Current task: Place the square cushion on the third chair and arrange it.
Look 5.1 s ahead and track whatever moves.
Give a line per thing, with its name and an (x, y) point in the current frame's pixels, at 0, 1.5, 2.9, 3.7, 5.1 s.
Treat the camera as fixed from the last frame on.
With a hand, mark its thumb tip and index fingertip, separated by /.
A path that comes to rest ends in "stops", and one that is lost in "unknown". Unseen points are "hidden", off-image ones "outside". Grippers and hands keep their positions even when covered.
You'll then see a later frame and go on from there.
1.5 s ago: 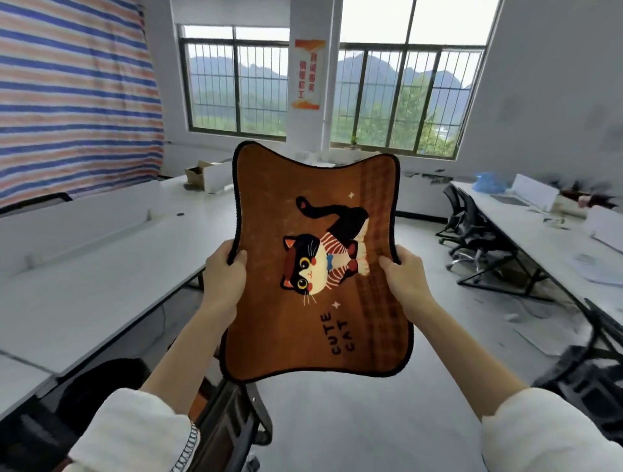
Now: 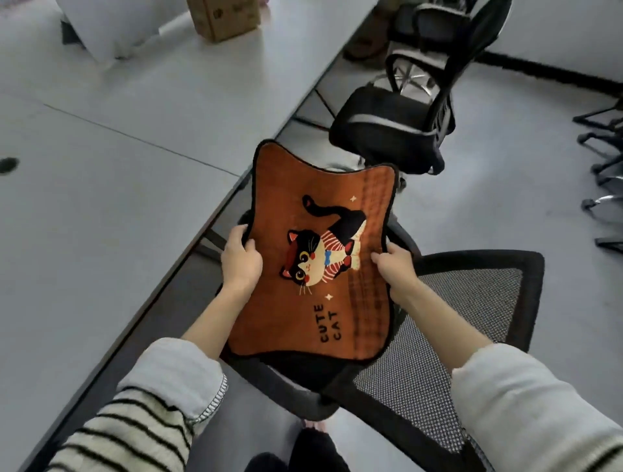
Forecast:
orange square cat cushion: (313, 258) (305, 273) (305, 272) (305, 275) (304, 280)
left hand: (247, 237)/(247, 223) (292, 231)/(285, 219) (285, 277)/(281, 259) (299, 298)/(300, 282) (286, 347)/(289, 323)
right hand: (374, 253)/(363, 247) (341, 246)/(354, 239) (327, 283)/(330, 269) (313, 299)/(317, 283) (314, 348)/(321, 325)

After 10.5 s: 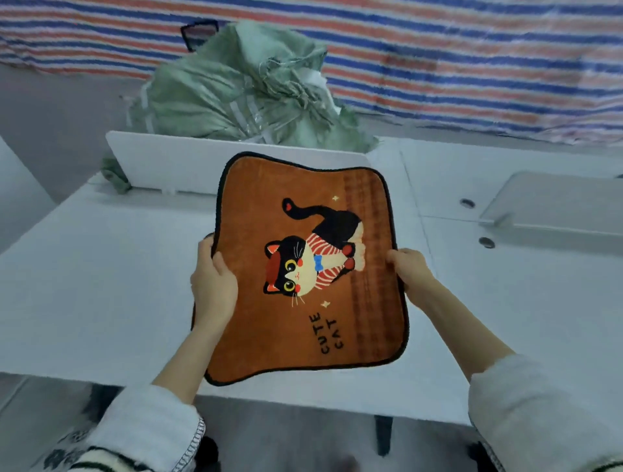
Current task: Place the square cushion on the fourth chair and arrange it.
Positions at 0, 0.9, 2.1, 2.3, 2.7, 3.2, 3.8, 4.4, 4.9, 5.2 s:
orange square cat cushion: (307, 268) hidden hidden hidden hidden hidden hidden outside outside outside

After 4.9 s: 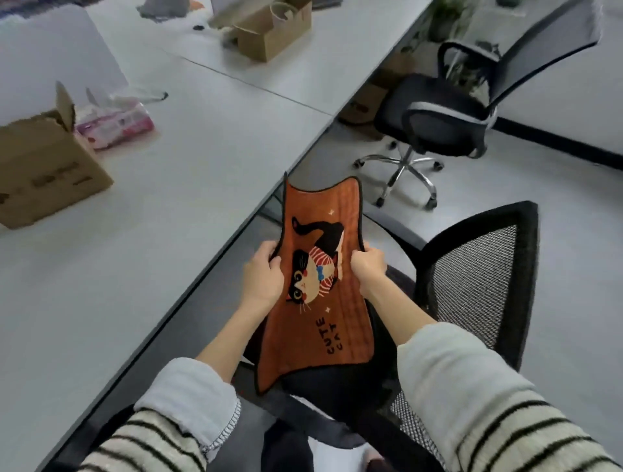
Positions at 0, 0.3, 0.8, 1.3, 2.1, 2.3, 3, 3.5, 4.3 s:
orange square cat cushion: (316, 280) (326, 294) (323, 302) stops
left hand: (274, 255)/(278, 240) (290, 261)/(295, 252) (266, 280)/(262, 275) (300, 259)/(293, 243) (331, 267)/(332, 250) (330, 267)/(332, 250) (307, 285)/(304, 268) (320, 310)/(325, 294) (303, 325)/(294, 307)
right hand: (351, 251)/(347, 247) (367, 288)/(361, 287) (384, 322)/(395, 324) (368, 275)/(381, 264) (340, 270)/(345, 258) (338, 270)/(343, 258) (354, 298)/(363, 287) (332, 309)/(337, 295) (346, 331)/(363, 320)

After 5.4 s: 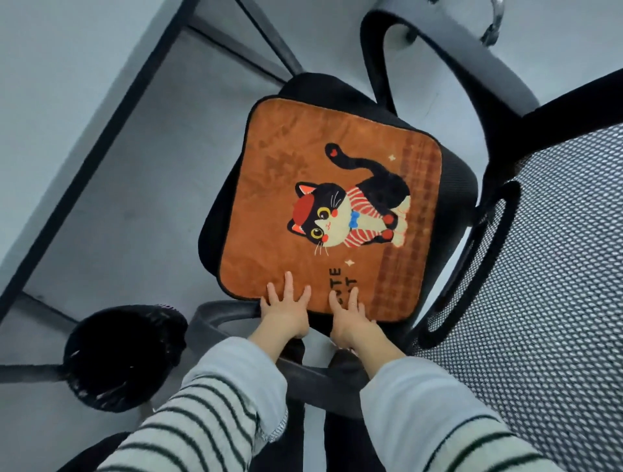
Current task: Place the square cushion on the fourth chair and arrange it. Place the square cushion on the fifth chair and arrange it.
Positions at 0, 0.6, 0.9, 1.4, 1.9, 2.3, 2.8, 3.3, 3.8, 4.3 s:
orange square cat cushion: (333, 209) (318, 348) (318, 348) hidden hidden hidden hidden hidden hidden hidden
left hand: (294, 317)/(305, 283) outside/(20, 426) unknown
right hand: (341, 329)/(335, 290) (188, 385)/(196, 331) unknown

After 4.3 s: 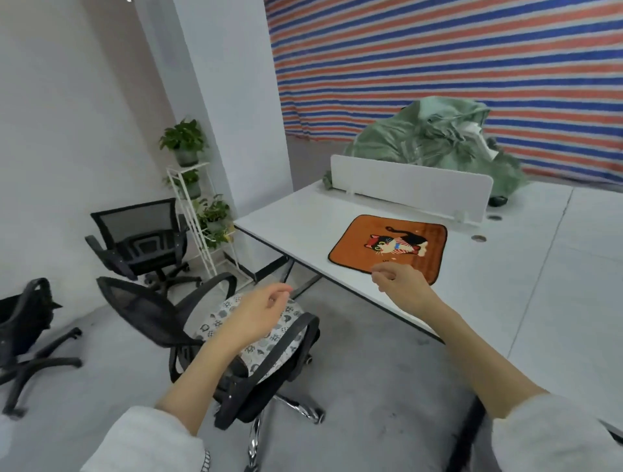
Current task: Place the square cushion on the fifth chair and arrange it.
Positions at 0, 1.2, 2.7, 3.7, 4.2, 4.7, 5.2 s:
left hand: (289, 289)/(297, 285) (355, 238)/(350, 231) unknown
right hand: (374, 271)/(369, 269) (425, 247)/(434, 253) unknown

